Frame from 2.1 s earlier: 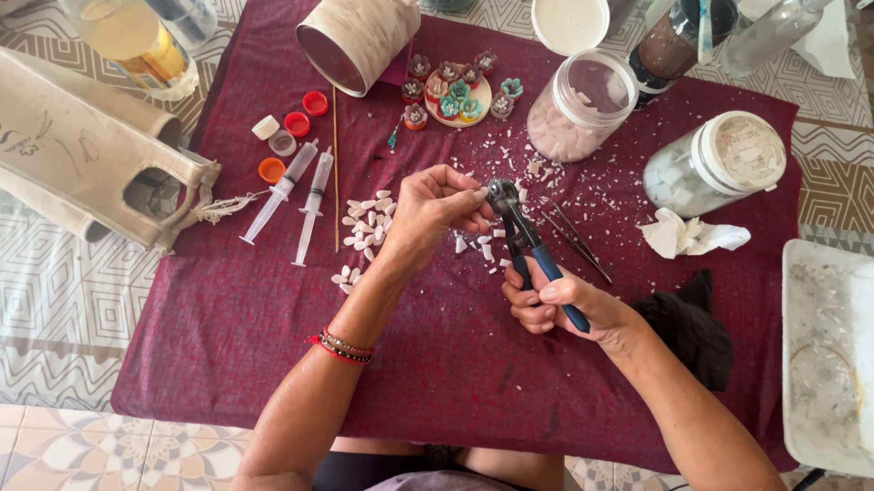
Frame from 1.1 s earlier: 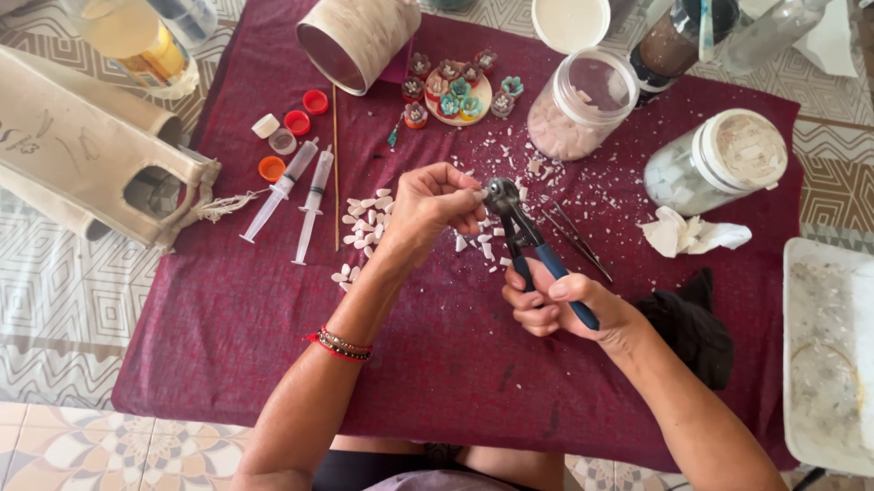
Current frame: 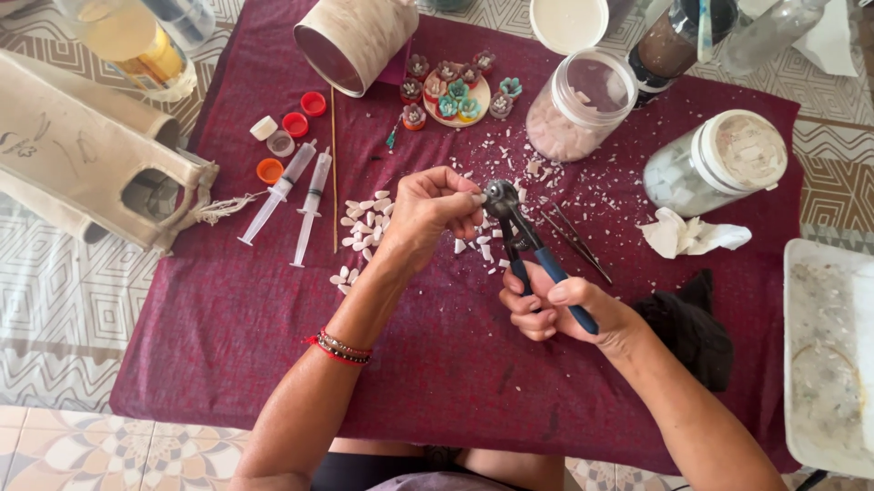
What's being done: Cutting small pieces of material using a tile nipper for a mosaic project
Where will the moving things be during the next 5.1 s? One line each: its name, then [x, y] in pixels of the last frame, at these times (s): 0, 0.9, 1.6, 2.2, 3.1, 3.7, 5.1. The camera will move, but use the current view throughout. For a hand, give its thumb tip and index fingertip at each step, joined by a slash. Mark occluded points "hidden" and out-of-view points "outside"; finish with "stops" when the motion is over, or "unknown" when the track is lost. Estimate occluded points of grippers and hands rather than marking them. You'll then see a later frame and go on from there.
left hand: [480, 200]/[478, 194] [478, 199]/[480, 193] [479, 201]/[482, 195] [479, 202]/[479, 196] [478, 202]/[478, 195] [478, 201]/[479, 195] [481, 186]/[487, 174]
right hand: [551, 302]/[515, 287] [541, 308]/[513, 290] [543, 315]/[511, 291] [541, 314]/[511, 292] [541, 311]/[511, 292] [530, 310]/[516, 292] [549, 289]/[514, 275]

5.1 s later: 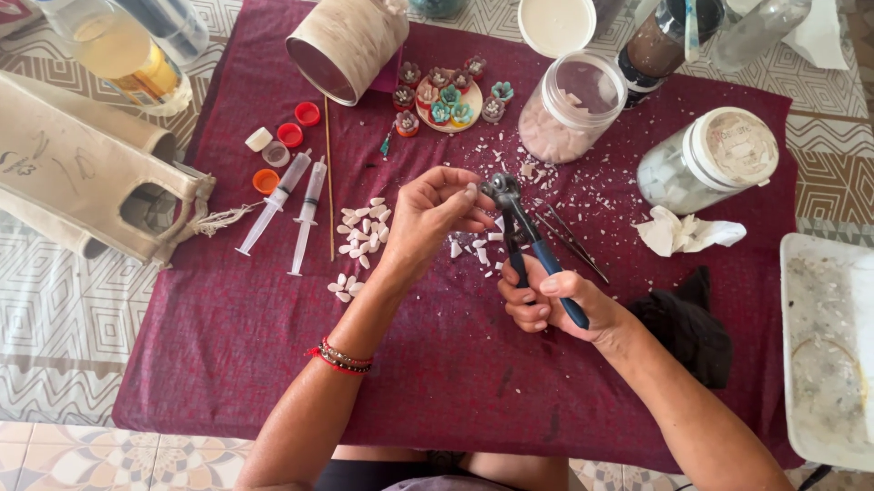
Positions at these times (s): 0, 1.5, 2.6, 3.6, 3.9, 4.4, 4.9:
left hand: [475, 192]/[481, 179] [480, 203]/[478, 191] [476, 202]/[477, 191] [473, 191]/[473, 185] [476, 198]/[476, 188] [475, 203]/[472, 195] [473, 204]/[471, 194]
right hand: [545, 292]/[510, 279] [528, 305]/[506, 290] [528, 308]/[505, 291] [543, 288]/[513, 276] [536, 298]/[511, 285] [531, 304]/[510, 288] [523, 306]/[509, 289]

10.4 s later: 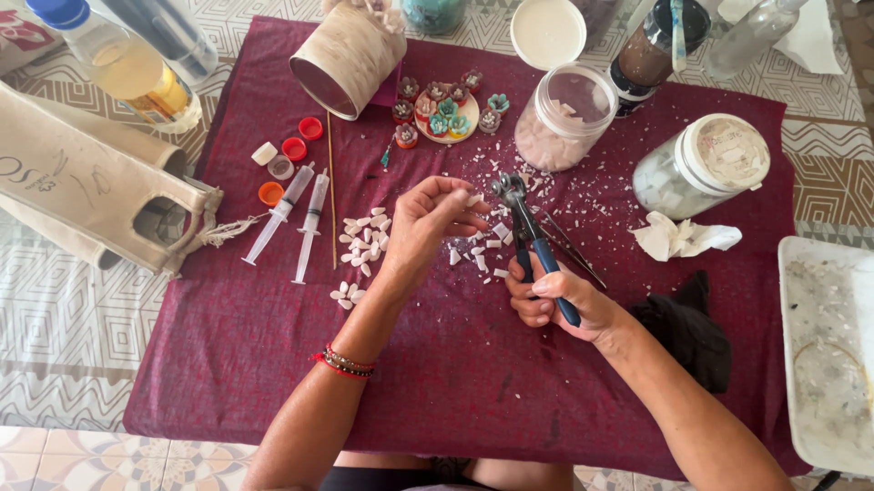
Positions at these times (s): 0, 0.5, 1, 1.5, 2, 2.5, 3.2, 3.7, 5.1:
blue-handled tile nipper: [527, 229] [526, 229] [515, 240] [512, 244] stops
left hand: [464, 192]/[473, 190] [471, 200]/[478, 188] [477, 207]/[474, 196] stops
right hand: [533, 291]/[513, 273] [534, 290]/[514, 274] [535, 304]/[511, 287] [529, 306]/[507, 291] [518, 306]/[508, 292] [522, 303]/[503, 292] [511, 305]/[507, 294] [517, 306]/[500, 295] [518, 301]/[500, 294]

